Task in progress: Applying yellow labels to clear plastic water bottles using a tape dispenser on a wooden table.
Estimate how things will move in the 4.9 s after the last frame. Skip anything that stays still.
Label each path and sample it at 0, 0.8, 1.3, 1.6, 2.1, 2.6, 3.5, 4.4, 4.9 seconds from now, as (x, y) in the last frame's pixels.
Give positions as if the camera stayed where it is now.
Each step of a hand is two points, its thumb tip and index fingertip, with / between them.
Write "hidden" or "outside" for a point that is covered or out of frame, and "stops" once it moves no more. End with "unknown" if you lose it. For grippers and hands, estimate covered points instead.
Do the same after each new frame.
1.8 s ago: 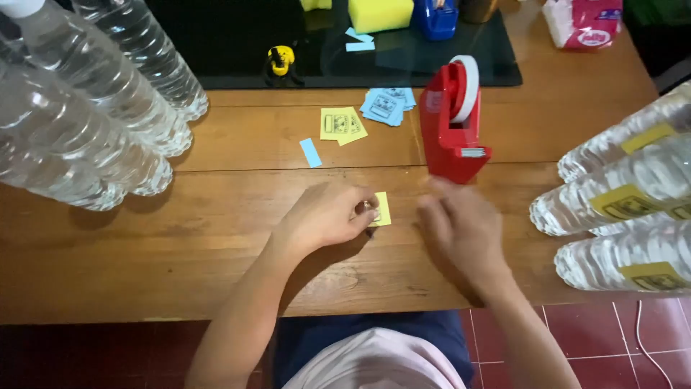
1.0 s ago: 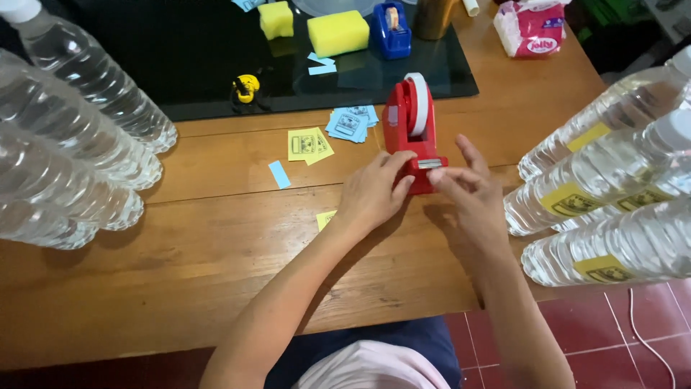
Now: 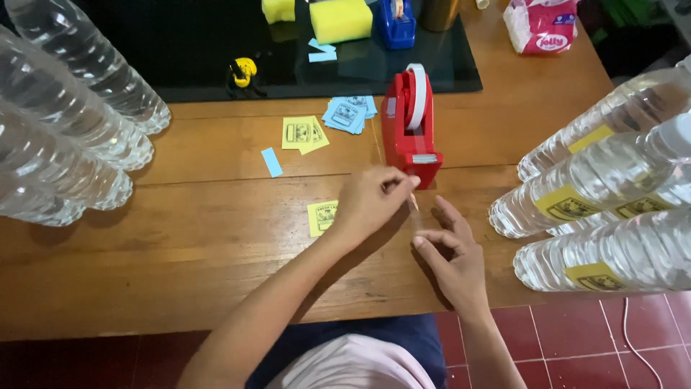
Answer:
yellow paper label: (322, 217) (322, 217) (322, 217) (322, 217) (322, 217) (322, 218) (216, 219) outside outside
clear water bottle with white cap: (30, 200) (30, 200) (30, 200) (30, 200) (30, 200) (30, 200) (30, 200) outside outside
strip of clear tape: (415, 211) (315, 219) (306, 220) (311, 221) (315, 220) (322, 218) (217, 218) outside outside
left hand: (411, 186)/(413, 186) (280, 208)/(287, 203) (270, 214)/(274, 205) (276, 219)/(271, 203) (290, 221)/(293, 219) (301, 223)/(300, 220) (166, 246)/(162, 240) outside outside
right hand: (416, 240)/(417, 232) (349, 229)/(344, 186) (340, 226)/(330, 187) (343, 224)/(338, 193) (337, 211)/(343, 195) (343, 218)/(354, 192) (270, 211)/(270, 207) outside outside

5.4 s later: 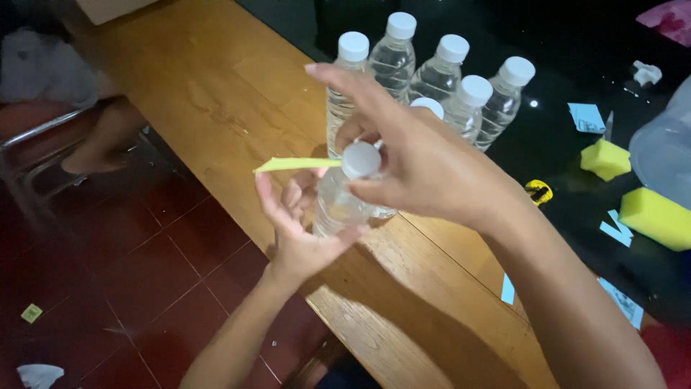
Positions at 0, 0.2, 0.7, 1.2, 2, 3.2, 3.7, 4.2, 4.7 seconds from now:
yellow paper label: (299, 164) (370, 204) (667, 364) outside outside outside outside outside outside
clear water bottle with white cap: (348, 197) (400, 240) (612, 383) (658, 384) (649, 378) stops
strip of clear tape: (299, 164) (369, 204) (664, 362) outside outside outside outside outside outside
left hand: (366, 228)/(262, 175) (419, 277)/(325, 211) outside/(598, 339) outside/(652, 352) outside (608, 371)/(612, 365) (607, 358)/(618, 328) outside outside
right hand: (364, 186)/(314, 71) (427, 241)/(407, 114) outside outside outside outside outside outside outside

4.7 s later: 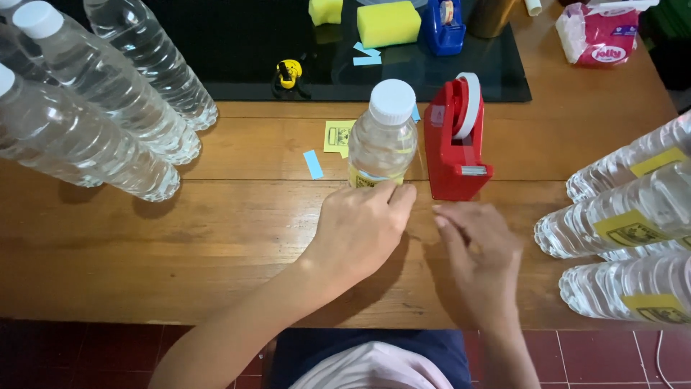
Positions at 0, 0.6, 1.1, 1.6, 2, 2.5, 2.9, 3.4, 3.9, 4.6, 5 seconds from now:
yellow paper label: (376, 179) (376, 180) (377, 181) (373, 187) (375, 183) (378, 180) (384, 166) (376, 150) (377, 161) stops
strip of clear tape: (382, 180) (384, 180) (384, 181) (380, 188) (378, 183) (382, 180) (387, 165) (376, 150) hidden hidden hidden
left hand: (379, 203)/(393, 207) (394, 200)/(401, 201) (393, 201)/(400, 202) (392, 209)/(412, 186) (362, 205)/(329, 136) (394, 192)/(372, 119) (406, 176)/(377, 118) (359, 119)/(361, 98) (357, 133)/(366, 108) (377, 145)/(367, 109) (342, 139)/(373, 110)
right hand: (442, 217)/(436, 211) (415, 207)/(417, 184) (416, 202)/(416, 194) (409, 197)/(409, 199) (413, 184)/(414, 184) (412, 174)/(415, 174) (433, 134)/(411, 136) (397, 123)/(363, 113) (370, 143)/(364, 119) (369, 155)/(368, 126) (369, 145)/(369, 115)

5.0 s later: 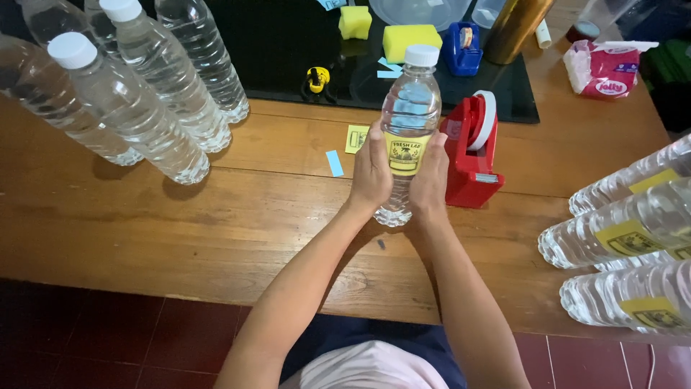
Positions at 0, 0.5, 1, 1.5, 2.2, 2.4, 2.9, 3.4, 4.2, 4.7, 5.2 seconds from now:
yellow paper label: (405, 155) (400, 148) (404, 147) (401, 143) (407, 139) (406, 141) (401, 151) (403, 154) (405, 160) (402, 163) (402, 154)
left hand: (376, 132)/(402, 112) (400, 139)/(387, 112) (375, 130)/(390, 108) (384, 139)/(382, 103) (406, 143)/(373, 101) (404, 146)/(377, 108) (409, 145)/(391, 120) (374, 144)/(392, 119) (372, 139)/(402, 124) (385, 142)/(395, 123) (400, 140)/(396, 119)
right hand: (403, 137)/(401, 114) (405, 137)/(404, 114) (404, 142)/(406, 116) (400, 140)/(404, 115) (399, 145)/(403, 122) (422, 137)/(404, 119) (395, 150)/(393, 126) (433, 134)/(396, 125) (405, 142)/(392, 120) (411, 140)/(395, 120) (420, 141)/(400, 122)

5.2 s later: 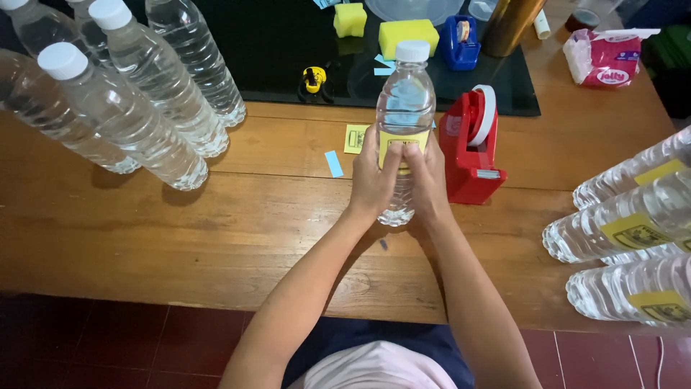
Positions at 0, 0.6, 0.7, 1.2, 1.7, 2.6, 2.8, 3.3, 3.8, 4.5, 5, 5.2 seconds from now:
yellow paper label: (403, 150) (404, 143) (403, 141) (404, 143) (407, 137) (406, 136) (407, 142) (406, 152) (402, 157) (403, 160) (403, 169) (408, 174)
clear water bottle with white cap: (404, 134) (404, 129) (403, 129) (405, 130) (407, 128) (406, 126) (407, 129) (406, 134) (403, 138) (404, 140) (405, 143) (412, 146)
left hand: (400, 137)/(395, 114) (383, 128)/(393, 106) (401, 136)/(381, 101) (373, 134)/(386, 104) (384, 139)/(385, 101) (380, 142)/(383, 104) (391, 137)/(389, 106) (371, 147)/(395, 121) (407, 143)/(393, 123) (406, 147)/(395, 127) (366, 146)/(402, 129) (375, 147)/(406, 132)
right hand: (420, 137)/(400, 118) (430, 134)/(405, 116) (429, 130)/(403, 112) (431, 135)/(403, 118) (440, 136)/(409, 120) (443, 133)/(412, 112) (439, 134)/(410, 111) (431, 136)/(398, 116) (431, 147)/(390, 127) (408, 149)/(391, 117) (439, 144)/(390, 144) (451, 145)/(403, 129)

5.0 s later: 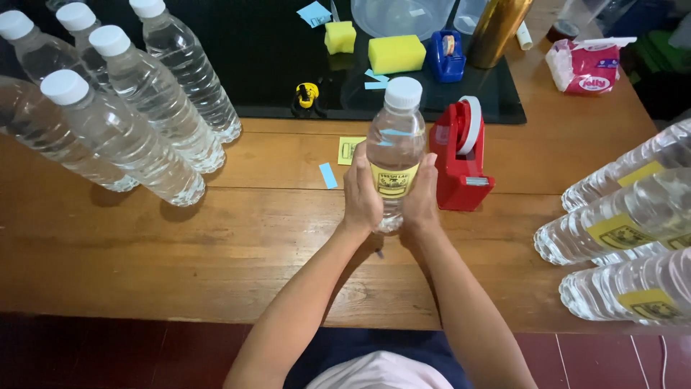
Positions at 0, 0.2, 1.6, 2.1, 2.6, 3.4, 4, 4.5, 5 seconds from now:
yellow paper label: (393, 180) (398, 185) (490, 228) hidden hidden outside hidden hidden hidden
clear water bottle with white cap: (394, 156) (401, 158) (482, 192) outside outside outside outside outside hidden
left hand: (356, 159)/(391, 142) (365, 161)/(395, 145) (499, 207)/(506, 130) unknown
right hand: (425, 156)/(380, 157) (438, 156)/(392, 142) (480, 134)/(498, 71) unknown

